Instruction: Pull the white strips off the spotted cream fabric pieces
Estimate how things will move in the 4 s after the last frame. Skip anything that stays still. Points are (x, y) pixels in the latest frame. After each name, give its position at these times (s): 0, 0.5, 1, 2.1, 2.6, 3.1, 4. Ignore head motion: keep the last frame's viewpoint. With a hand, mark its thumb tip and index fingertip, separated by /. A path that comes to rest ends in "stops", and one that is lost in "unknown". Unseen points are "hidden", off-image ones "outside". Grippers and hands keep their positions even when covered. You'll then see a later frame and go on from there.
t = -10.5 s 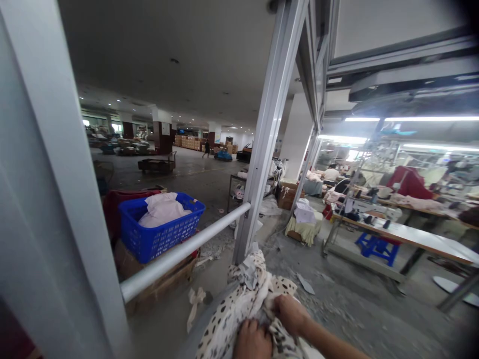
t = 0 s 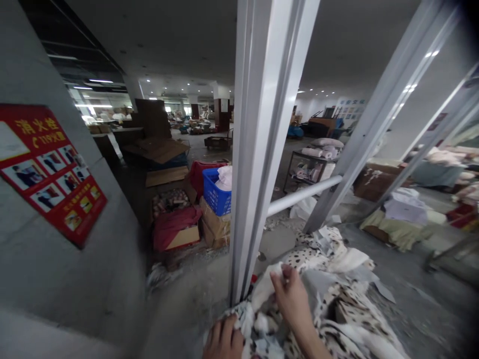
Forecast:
white fabric strip: (265, 286) (263, 281) (264, 280) (267, 280) (262, 281) (261, 281) (250, 313)
right hand: (275, 273)/(279, 270) (261, 311)/(253, 319) (265, 312)/(253, 314) (271, 311)/(257, 308) (260, 312)/(247, 308) (253, 308)/(249, 301) (258, 330)/(248, 323)

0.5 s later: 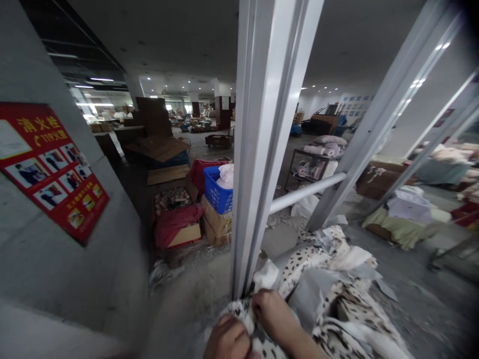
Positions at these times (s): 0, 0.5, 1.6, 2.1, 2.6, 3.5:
white fabric strip: (265, 278) (266, 277) (269, 277) (263, 278) (263, 278) (251, 309)
left hand: (248, 341)/(250, 348) (246, 318)/(252, 316) (246, 323)/(253, 322) (243, 314)/(244, 315) (237, 328)/(245, 317) (243, 349)/(245, 328)
right hand: (263, 308)/(255, 315) (267, 309)/(255, 310) (273, 308)/(258, 305) (261, 308)/(249, 305) (255, 305)/(251, 298) (259, 326)/(250, 319)

